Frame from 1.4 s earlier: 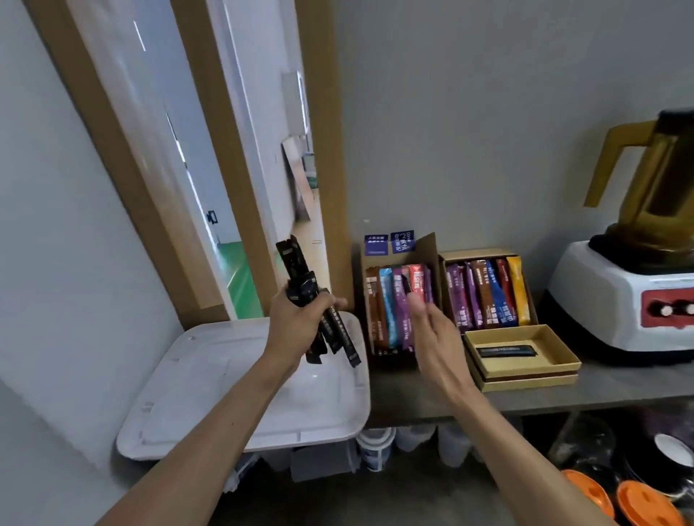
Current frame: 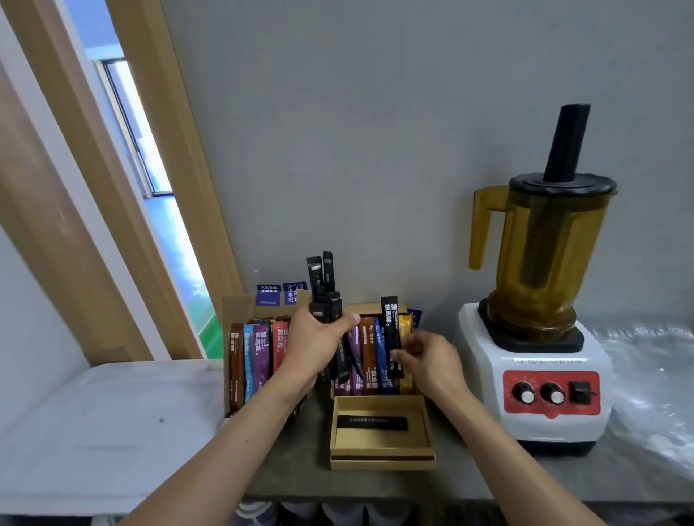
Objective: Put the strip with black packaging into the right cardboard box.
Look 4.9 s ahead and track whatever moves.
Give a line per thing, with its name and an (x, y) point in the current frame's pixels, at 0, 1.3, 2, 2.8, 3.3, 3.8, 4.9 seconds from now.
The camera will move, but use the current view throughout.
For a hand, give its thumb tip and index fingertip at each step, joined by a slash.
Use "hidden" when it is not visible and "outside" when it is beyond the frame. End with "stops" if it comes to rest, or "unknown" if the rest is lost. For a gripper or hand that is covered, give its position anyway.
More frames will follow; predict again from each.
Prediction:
bunch of black stick packets: (329, 314) (326, 341) (320, 350) (326, 366) (334, 367) (329, 368) (328, 371)
wide black sachet with white lettering: (391, 336) (382, 342) (372, 343) stops
slim black stick packet: hidden hidden (371, 374) (380, 410) hidden hidden hidden
slim black stick packet: hidden hidden hidden hidden (359, 394) (375, 413) (374, 414)
left hand: (356, 314)/(345, 313) (356, 336)/(347, 329) (350, 349)/(340, 339) (355, 362)/(348, 350) (369, 359)/(359, 357) (350, 345)/(352, 354) (355, 372)/(354, 369)
right hand: (393, 350)/(399, 345) (390, 362)/(396, 356) (390, 395)/(397, 378) (399, 401)/(407, 398) (372, 410)/(378, 407) (389, 414)/(391, 408) (405, 397)/(411, 378)

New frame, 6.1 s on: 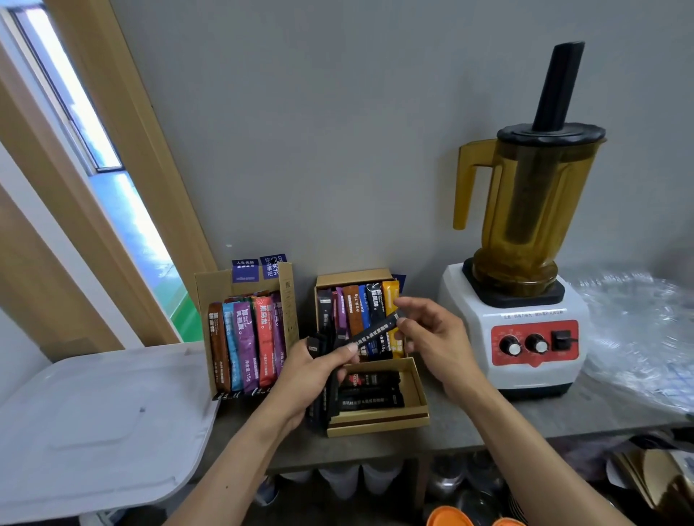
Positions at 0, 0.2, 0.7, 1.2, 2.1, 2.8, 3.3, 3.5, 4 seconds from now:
bunch of black stick packets: (323, 363) (317, 356) (327, 352) (329, 350) (329, 385) (323, 362) (318, 356) (315, 360) (311, 364)
slim black stick packet: (372, 333) (372, 343) (370, 381) hidden hidden hidden hidden hidden hidden
slim black stick packet: hidden hidden hidden (352, 372) (360, 339) (367, 396) stops
left hand: (353, 345)/(356, 359) (345, 335)/(346, 352) (341, 331)/(352, 341) (367, 351)/(356, 340) (372, 370)/(371, 359) (334, 312)/(337, 345) (336, 309)/(342, 327) (336, 318)/(342, 337) (332, 326)/(336, 323)
right hand: (403, 319)/(398, 302) (402, 343)/(401, 340) (378, 371)/(384, 373) (377, 333)/(376, 320) (379, 319)/(378, 304) (384, 373)/(387, 369) (387, 357)/(386, 352) (394, 352)/(391, 345) (399, 355)/(398, 326)

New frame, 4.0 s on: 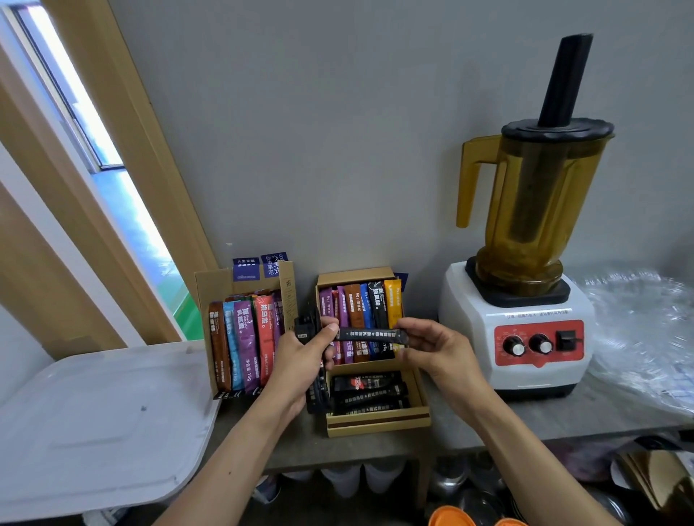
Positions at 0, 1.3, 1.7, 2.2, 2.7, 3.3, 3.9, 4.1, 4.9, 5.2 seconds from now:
bunch of black stick packets: (312, 363) (331, 357) (329, 358) (328, 349) (325, 349) (328, 350) (324, 350) (328, 347) (326, 349) (338, 344)
slim black stick packet: (369, 335) (364, 401) (364, 401) (364, 401) (364, 401) (364, 401) hidden hidden hidden hidden
slim black stick packet: hidden hidden (352, 346) (374, 321) (370, 333) (365, 385) (365, 385) hidden hidden hidden
slim black stick packet: hidden hidden hidden hidden hidden (346, 347) (367, 365) (365, 373) hidden hidden
slim black stick packet: hidden hidden hidden hidden hidden hidden hidden hidden (358, 335) (362, 364)
left hand: (333, 325)/(337, 323) (325, 310)/(337, 319) (333, 306)/(348, 317) (335, 305)/(343, 310) (342, 320)/(339, 313) (331, 327)/(343, 322) (329, 316)/(336, 309) (331, 319)/(340, 309) (354, 325)/(351, 317) (370, 345)/(366, 326)
right hand: (401, 355)/(400, 325) (366, 361)/(374, 364) (371, 370)/(373, 356) (410, 343)/(406, 337) (404, 342)/(405, 337) (385, 349)/(390, 351) (394, 359)/(392, 356) (383, 359)/(389, 352) (373, 363)/(383, 356) (387, 333)/(389, 314)

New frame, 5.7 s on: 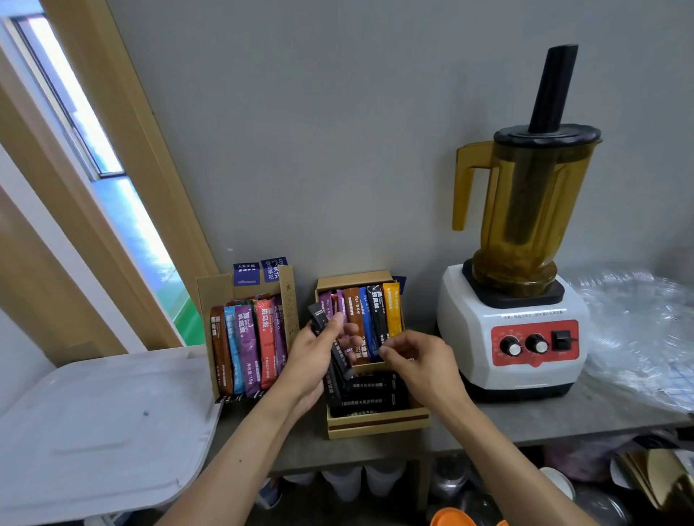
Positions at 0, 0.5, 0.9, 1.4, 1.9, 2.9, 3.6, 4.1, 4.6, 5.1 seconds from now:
bunch of black stick packets: (331, 349) (337, 355) (325, 348) (331, 355) (338, 353) (317, 353) (327, 354) (330, 361) (330, 355) (315, 357)
slim black stick packet: hidden (355, 329) (364, 346) (368, 372) hidden hidden hidden hidden hidden hidden
slim black stick packet: hidden hidden hidden hidden (348, 353) (371, 345) (400, 342) (372, 390) hidden hidden
slim black stick packet: hidden hidden hidden hidden hidden hidden hidden hidden (345, 363) (366, 330)
left hand: (341, 314)/(355, 328) (352, 320)/(358, 319) (366, 349)/(352, 340) (325, 308)/(340, 314) (322, 305)/(352, 318) (335, 342)/(320, 336) (366, 359)/(339, 342) (317, 311)/(339, 324) (307, 307)/(335, 330) (330, 323)/(340, 333)
right hand: (381, 349)/(384, 348) (368, 362)/(379, 355) (377, 335)/(384, 324) (387, 357)/(392, 354) (366, 364)/(372, 361) (397, 364)/(399, 337) (391, 345)/(407, 316) (384, 380)/(392, 372) (366, 394)/(371, 379) (402, 347)/(399, 357)

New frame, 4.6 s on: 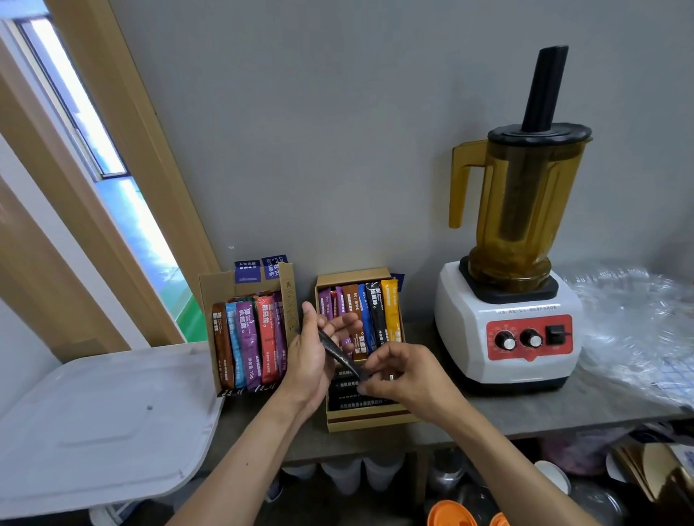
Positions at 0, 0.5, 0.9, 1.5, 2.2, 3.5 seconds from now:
bunch of black stick packets: (329, 349) (314, 351) (331, 343) (330, 347) hidden hidden
slim black stick packet: (343, 357) (364, 326) (366, 373) hidden hidden hidden
slim black stick packet: hidden hidden hidden hidden (334, 348) (369, 356)
left hand: (306, 303)/(333, 325) (329, 318)/(339, 328) (318, 315)/(331, 318) (319, 308)/(331, 313) (313, 306)/(331, 311) (362, 357)/(358, 343)
right hand: (364, 386)/(369, 372) (399, 341)/(396, 352) (401, 339)/(396, 335) (368, 367)/(371, 353) (363, 367)/(369, 360) (382, 339)/(381, 331)

